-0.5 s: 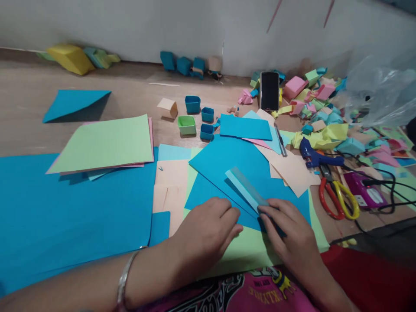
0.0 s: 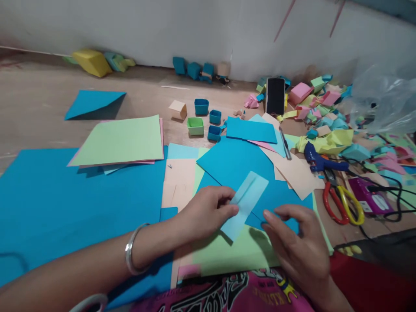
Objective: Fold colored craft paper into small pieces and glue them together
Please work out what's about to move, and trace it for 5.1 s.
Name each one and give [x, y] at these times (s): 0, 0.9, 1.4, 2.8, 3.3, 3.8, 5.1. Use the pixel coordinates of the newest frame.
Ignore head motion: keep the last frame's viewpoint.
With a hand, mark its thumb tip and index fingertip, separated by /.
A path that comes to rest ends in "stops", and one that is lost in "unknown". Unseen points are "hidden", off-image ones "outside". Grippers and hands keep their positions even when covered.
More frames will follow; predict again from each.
left hand: [238, 207]/[233, 216] [229, 217]/[226, 217] [235, 207]/[228, 209] [232, 204]/[223, 204] [225, 200]/[222, 202] [226, 214]/[225, 217] [223, 220]/[219, 223]
right hand: [272, 226]/[261, 214] [262, 217]/[257, 217] [262, 211]/[264, 218] [262, 210]/[267, 213] [262, 223]/[252, 215] [257, 221]/[243, 209] [269, 227]/[259, 215]

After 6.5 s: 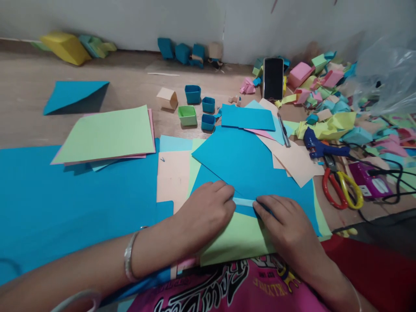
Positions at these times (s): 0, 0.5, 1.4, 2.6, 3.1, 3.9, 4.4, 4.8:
light blue paper strip: [243, 202] [245, 199] [233, 167] [206, 150] [193, 142] [199, 146] [201, 146] [202, 144]
left hand: [230, 209]/[230, 208] [236, 199]/[227, 203] [220, 165]/[221, 171] [215, 154]/[213, 161] [208, 149]/[206, 158] [220, 166]/[215, 157] [217, 163]/[215, 159] [216, 163]/[213, 161]
right hand: [263, 216]/[253, 205] [263, 193]/[260, 202] [251, 169]/[248, 174] [225, 166]/[225, 166] [225, 161]/[219, 160] [221, 171]/[210, 173] [218, 165]/[216, 160] [217, 168]/[215, 170]

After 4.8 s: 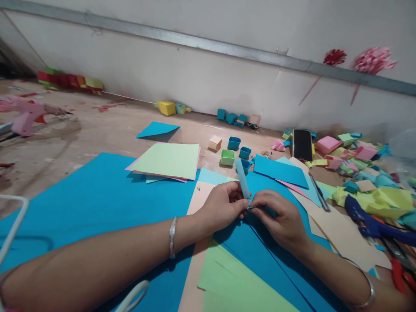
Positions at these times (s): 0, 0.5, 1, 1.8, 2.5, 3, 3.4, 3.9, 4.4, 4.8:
light blue paper strip: [243, 181] [243, 183] [244, 184] [250, 183] [250, 178] [255, 181] [250, 184] [254, 189] stops
left hand: [254, 202]/[250, 200] [250, 204]/[251, 200] [257, 208]/[254, 198] [251, 209]/[249, 196] [250, 202]/[241, 198] [250, 203]/[252, 200] [251, 202]/[252, 200] [251, 202]/[255, 202] stops
right hand: [253, 208]/[251, 210] [252, 207]/[254, 211] [251, 204]/[255, 192] [257, 206]/[262, 206] [259, 205]/[259, 206] [257, 203]/[254, 199] [258, 203]/[254, 200] [259, 204]/[255, 201] stops

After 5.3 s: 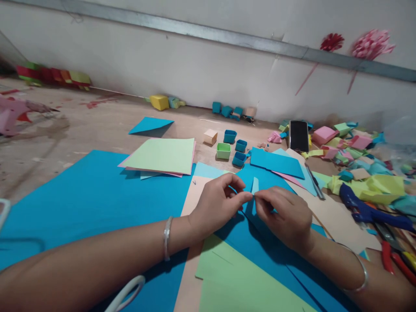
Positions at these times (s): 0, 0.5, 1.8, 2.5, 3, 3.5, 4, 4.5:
light blue paper strip: [255, 188] [246, 172] [250, 220] [248, 226] [255, 216] [254, 185] [253, 181] [250, 185]
left hand: [252, 194]/[245, 193] [250, 190]/[246, 195] [253, 201]/[250, 196] [250, 202]/[250, 207] [251, 189]/[247, 195] [253, 191]/[248, 197] stops
right hand: [258, 196]/[256, 201] [255, 198]/[253, 195] [252, 197]/[255, 196] [254, 202]/[252, 202] [258, 198]/[249, 196] [253, 194]/[253, 195] stops

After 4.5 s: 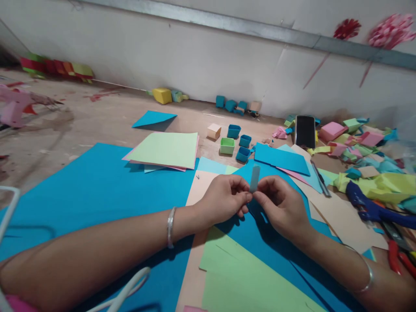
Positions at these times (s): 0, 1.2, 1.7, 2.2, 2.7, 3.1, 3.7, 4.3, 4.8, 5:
light blue paper strip: [254, 180] [253, 208] [251, 207] [251, 204] [248, 208] [248, 205] [262, 207] [259, 210] [255, 207] [253, 208]
left hand: [254, 197]/[251, 195] [257, 194]/[256, 195] [254, 188]/[254, 193] [255, 194]/[256, 190] [251, 195]/[256, 190] [252, 192]/[252, 189] [255, 193]/[256, 190] [250, 190]/[255, 191] [255, 191]/[257, 190] [255, 191]/[254, 192]
right hand: [255, 192]/[258, 191] [259, 198]/[250, 198] [261, 195]/[255, 194] [256, 189]/[256, 191] [253, 192]/[257, 191] [252, 190]/[255, 190] [255, 191]/[254, 187] [253, 191]/[254, 191] [253, 189]/[257, 195] [252, 190]/[255, 195]

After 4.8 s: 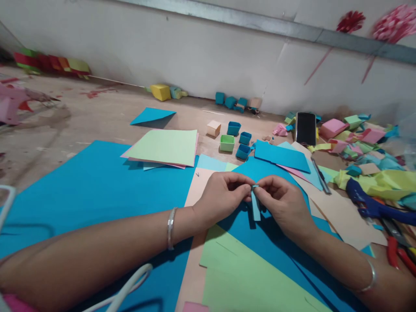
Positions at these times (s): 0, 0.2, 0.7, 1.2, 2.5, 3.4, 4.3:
light blue paper strip: [255, 205] [253, 205] [252, 209] [252, 200] [258, 181] [257, 180] [252, 196]
right hand: [253, 186]/[257, 192] [252, 187]/[255, 192] [252, 191]/[258, 196] [261, 190]/[251, 191] [256, 186]/[256, 186] [255, 188]/[257, 186] [262, 189]/[251, 188]

